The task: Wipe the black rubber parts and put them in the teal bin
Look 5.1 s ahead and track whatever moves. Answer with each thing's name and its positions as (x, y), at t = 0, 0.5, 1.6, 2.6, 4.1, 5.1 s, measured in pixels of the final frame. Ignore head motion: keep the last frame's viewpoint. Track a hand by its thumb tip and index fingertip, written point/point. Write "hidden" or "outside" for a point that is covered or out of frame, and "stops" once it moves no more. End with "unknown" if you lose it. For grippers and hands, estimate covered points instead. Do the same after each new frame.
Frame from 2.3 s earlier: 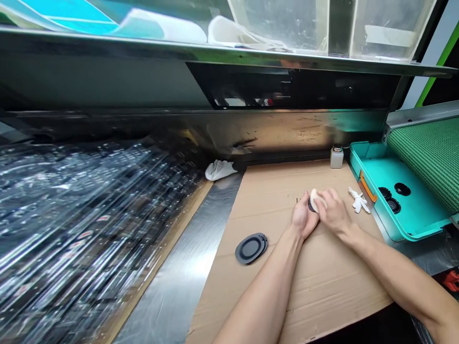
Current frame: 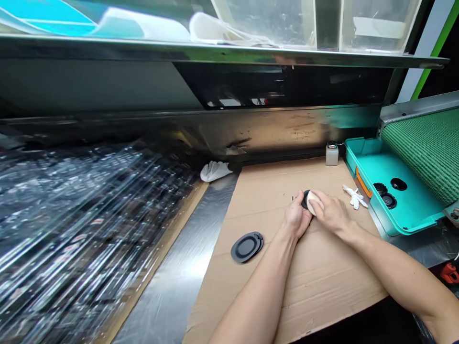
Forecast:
round black rubber part: (306, 200) (298, 194) (313, 210) (303, 201) (304, 197) (295, 199)
cream half-round sponge: (313, 201) (307, 218) (307, 218) (307, 218) (307, 218) (319, 222)
small white cloth scrap: (355, 197) (332, 190) hidden (323, 191) hidden (355, 192)
left hand: (301, 190)/(313, 191) (290, 186)/(301, 182) (311, 186)/(320, 211) (296, 193)/(314, 197) (290, 185)/(308, 199) (283, 190)/(302, 188)
right hand: (314, 198)/(313, 188) (335, 189)/(335, 192) (318, 201)/(321, 208) (324, 191)/(322, 197) (306, 202)/(303, 204) (329, 224)/(321, 211)

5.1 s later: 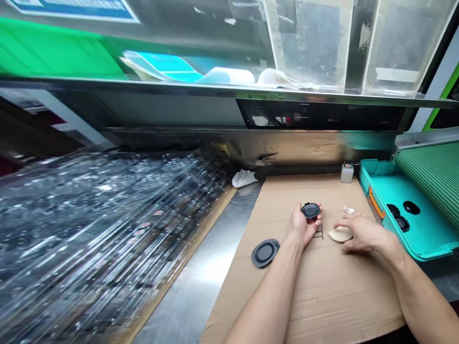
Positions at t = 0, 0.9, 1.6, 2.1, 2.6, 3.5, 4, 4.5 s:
round black rubber part: (311, 211) (328, 215) (321, 201) (326, 209) (317, 213) hidden hidden (298, 190)
round black rubber part: hidden hidden hidden hidden hidden outside outside (369, 179)
cream half-round sponge: (339, 234) (339, 202) (339, 207) (340, 207) (340, 210) (336, 209) hidden hidden
left hand: (301, 202)/(319, 202) (322, 204)/(330, 204) (326, 201)/(318, 195) (337, 215)/(323, 197) (327, 209)/(317, 207) (313, 184)/(300, 172) outside (391, 163)/(375, 170)
right hand: (341, 239)/(334, 226) (336, 209)/(335, 205) (336, 211)/(338, 207) (338, 212)/(337, 205) (337, 212)/(338, 206) (329, 215)/(333, 210) unknown

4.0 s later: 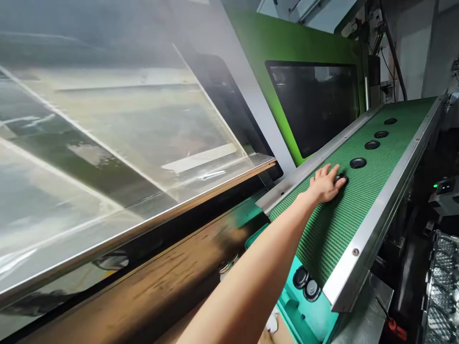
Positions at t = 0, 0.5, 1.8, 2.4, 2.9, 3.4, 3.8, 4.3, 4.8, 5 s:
round black rubber part: (339, 179) (234, 291) hidden outside outside outside outside outside outside outside
left hand: (345, 180)/(340, 170) (232, 266)/(227, 281) outside outside outside outside outside outside outside outside

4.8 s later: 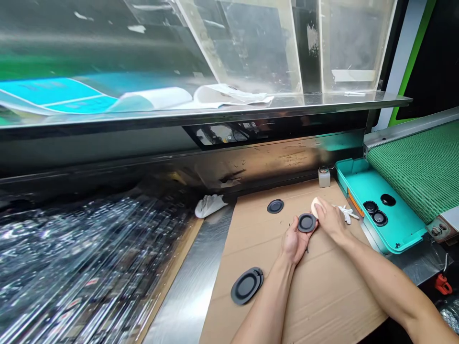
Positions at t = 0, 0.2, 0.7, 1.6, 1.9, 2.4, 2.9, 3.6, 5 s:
round black rubber part: (306, 223) (301, 222) (300, 223) (305, 220) (304, 222) (309, 231) (307, 225) (301, 221) (308, 233)
cream half-round sponge: (316, 207) (318, 216) (338, 239) stops
small white cloth scrap: (347, 213) (347, 213) (317, 213) (304, 232) (307, 228) (305, 219) (314, 214) (325, 209) (316, 223)
left hand: (298, 216)/(309, 211) (291, 216)/(303, 212) (292, 217)/(301, 212) (297, 218)/(311, 213) (295, 219)/(308, 213) (307, 219)/(313, 218) (302, 218)/(310, 218) (290, 218)/(299, 208) (300, 216)/(314, 225)
right hand: (317, 209)/(318, 202) (321, 211)/(321, 210) (321, 216)/(317, 212) (304, 231)/(304, 230) (310, 228)/(308, 229) (309, 219)/(308, 222) (307, 225)/(306, 228) (325, 209)/(323, 210) (314, 222)/(310, 223)

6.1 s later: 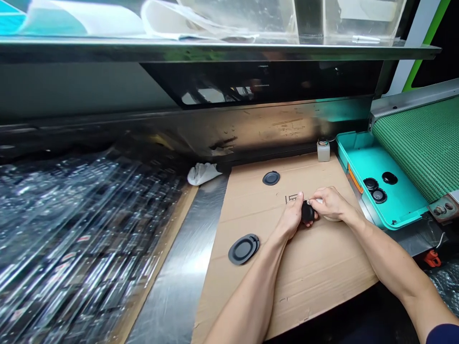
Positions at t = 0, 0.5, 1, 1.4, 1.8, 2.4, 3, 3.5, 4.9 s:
round black rubber part: (307, 212) (301, 207) (287, 200) (301, 196) (297, 199) (288, 194) (282, 193) (286, 211) (250, 250)
cream half-round sponge: (335, 215) (335, 215) (322, 212) (295, 202) (309, 188) (321, 198) (313, 189) (311, 194) (304, 197)
small white cloth scrap: (311, 202) (313, 200) (341, 194) stops
left hand: (305, 192)/(316, 210) (293, 192)/(310, 200) (280, 193)/(298, 191) (293, 191)/(305, 188) (290, 192)/(300, 190) (285, 187)/(287, 181) (296, 195)/(275, 178) (280, 192)/(287, 196) (261, 254)/(259, 237)
right hand: (312, 202)/(310, 210) (316, 195)/(313, 200) (333, 216)/(325, 208) (299, 210)/(294, 200) (307, 200)/(305, 192) (338, 186)/(336, 183) (311, 198)/(307, 189) (311, 200)/(308, 193) (306, 205)/(307, 201)

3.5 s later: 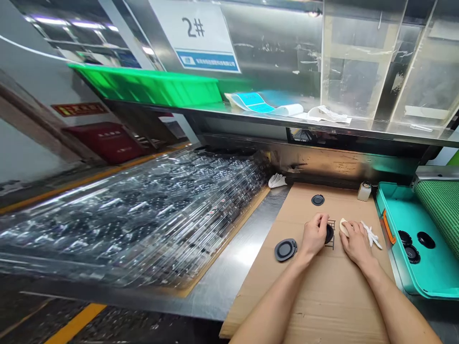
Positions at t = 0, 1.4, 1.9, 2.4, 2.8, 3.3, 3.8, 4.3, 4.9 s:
round black rubber part: (328, 233) (288, 256) stops
round black rubber part: hidden outside outside (440, 202) (336, 230) (333, 226) (337, 230) (338, 224) (338, 226)
cream half-round sponge: (344, 226) (337, 228) (339, 226) (343, 223) (346, 222) (339, 219) (346, 216) (343, 227) (344, 220)
left hand: (327, 215)/(330, 220) (294, 263)/(295, 247) outside (442, 205)/(438, 198) (337, 223)/(338, 222) (334, 218)/(342, 216) (335, 217)/(342, 221) (334, 211)/(344, 214) (334, 215)/(343, 218)

